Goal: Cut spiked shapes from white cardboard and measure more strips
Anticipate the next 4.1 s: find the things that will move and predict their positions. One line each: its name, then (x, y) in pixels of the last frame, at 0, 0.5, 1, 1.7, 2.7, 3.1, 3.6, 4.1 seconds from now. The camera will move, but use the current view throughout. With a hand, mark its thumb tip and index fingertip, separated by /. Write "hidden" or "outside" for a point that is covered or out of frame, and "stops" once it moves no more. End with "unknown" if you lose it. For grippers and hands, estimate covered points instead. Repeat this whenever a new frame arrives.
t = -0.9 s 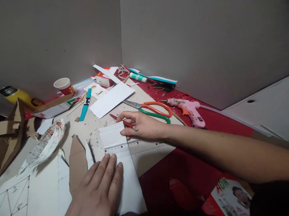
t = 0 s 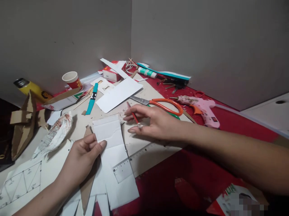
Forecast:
red pencil: (134, 116) (139, 147) (148, 103) (154, 93) (149, 97) (145, 97) (138, 102) (125, 137)
clear plastic ruler: (141, 157) (142, 160) (135, 126) (142, 120) (140, 123) (144, 120) (136, 115) (139, 115)
creased white cardboard strip: (115, 159) (112, 155) (108, 146) (113, 144) (117, 145) stops
pointed brown cardboard template: (89, 176) (89, 176) (89, 176) (89, 176) (91, 176) (86, 168) (115, 145) (118, 143)
left hand: (107, 140)/(110, 132) (104, 140)/(107, 131) (95, 134)/(96, 124) (99, 136)/(101, 123) (86, 154)/(87, 140) (78, 139)/(84, 122) (110, 120)/(111, 107) (112, 117)/(113, 104)
right hand: (130, 131)/(127, 119) (151, 152)/(141, 161) (137, 123)/(136, 110) (138, 106)/(141, 94) (135, 106)/(138, 99) (134, 106)/(134, 99) (135, 113)/(130, 105) (129, 158)/(124, 149)

